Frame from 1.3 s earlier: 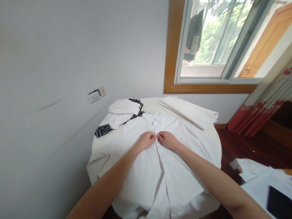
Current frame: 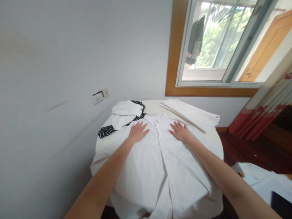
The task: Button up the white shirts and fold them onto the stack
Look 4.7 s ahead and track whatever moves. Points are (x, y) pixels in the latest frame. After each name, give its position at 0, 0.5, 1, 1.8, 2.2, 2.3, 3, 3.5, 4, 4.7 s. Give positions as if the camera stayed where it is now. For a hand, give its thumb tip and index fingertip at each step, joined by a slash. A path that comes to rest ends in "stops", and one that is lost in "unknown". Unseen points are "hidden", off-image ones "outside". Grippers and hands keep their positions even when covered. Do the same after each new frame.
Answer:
white button-up shirt: (164, 165) (164, 164) (163, 161) (162, 160) (163, 162) (163, 162) (163, 159) (162, 149) (162, 151) (160, 156)
left hand: (148, 130)/(147, 124) (154, 124)/(157, 121) (157, 124)/(157, 120) (162, 125)/(161, 120) (141, 120)/(141, 117) (137, 122)/(136, 120) (134, 121)/(133, 120) (132, 106)/(131, 105) (144, 115)/(146, 113) (154, 124)/(152, 119)
right hand: (169, 130)/(170, 124) (163, 131)/(162, 127) (156, 143)/(156, 132) (165, 124)/(168, 119) (166, 124)/(168, 119) (167, 123)/(168, 119) (179, 114)/(178, 115) (179, 106)/(178, 105) (168, 118)/(167, 118) (166, 129)/(167, 124)

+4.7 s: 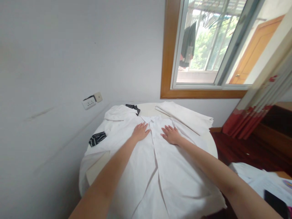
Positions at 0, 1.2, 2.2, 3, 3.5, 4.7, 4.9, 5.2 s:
white button-up shirt: (156, 163) (156, 162) (157, 160) (156, 157) stops
left hand: (149, 130)/(147, 124) (151, 129)/(152, 124) (148, 133)/(146, 127) (148, 129)/(146, 124) (148, 129)/(147, 124) (150, 134)/(153, 130) (153, 136)/(155, 131) (151, 136)/(152, 130)
right hand: (162, 134)/(162, 128) (155, 129)/(157, 123) unknown

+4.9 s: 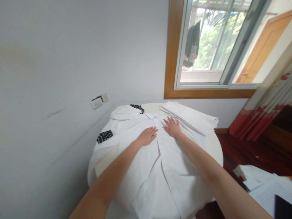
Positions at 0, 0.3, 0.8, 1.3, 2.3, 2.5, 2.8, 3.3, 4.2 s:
white button-up shirt: (160, 155) (159, 154) (158, 151) stops
left hand: (157, 135)/(159, 130) (155, 135)/(156, 129) (153, 134)/(152, 128) (154, 141)/(155, 135) (156, 141)/(156, 137) (158, 138)/(157, 137) stops
right hand: (164, 127)/(164, 121) (164, 135)/(162, 129) (163, 134)/(163, 128) (159, 140)/(159, 137) (164, 136)/(163, 138) (164, 136)/(163, 137) (160, 137)/(160, 137) (161, 135)/(161, 136) (160, 136)/(160, 138)

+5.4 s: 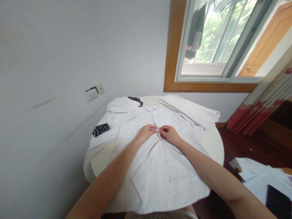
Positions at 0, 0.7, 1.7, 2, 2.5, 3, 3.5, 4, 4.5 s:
left hand: (157, 131)/(156, 129) (156, 132)/(156, 128) (156, 132)/(156, 128) (156, 132)/(156, 128) (155, 132)/(156, 127) (155, 132)/(156, 127) (153, 130)/(154, 126) (151, 129)/(152, 124) (153, 129)/(152, 123)
right hand: (160, 131)/(158, 132) (159, 132)/(157, 132) (159, 134)/(157, 132) (159, 133)/(157, 131) (158, 129)/(159, 132) (158, 129)/(159, 133) (160, 128)/(159, 132) (164, 128)/(165, 123) (164, 125)/(166, 119)

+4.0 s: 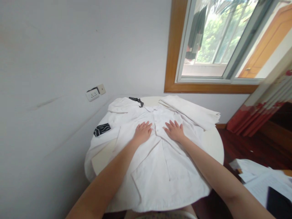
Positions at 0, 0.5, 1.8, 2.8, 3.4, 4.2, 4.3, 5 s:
left hand: (151, 129)/(152, 124) (154, 129)/(153, 123) (150, 132)/(150, 125) (164, 163)/(162, 161) (160, 140)/(159, 138) (157, 136)/(156, 142) (159, 137)/(157, 142) (159, 139)/(158, 139)
right hand: (164, 128)/(166, 123) (164, 125)/(166, 120) (166, 123)/(166, 119) (173, 143)/(173, 146) (166, 145)/(166, 146) (164, 155)/(164, 151) (168, 159)/(167, 151) (178, 155)/(175, 151)

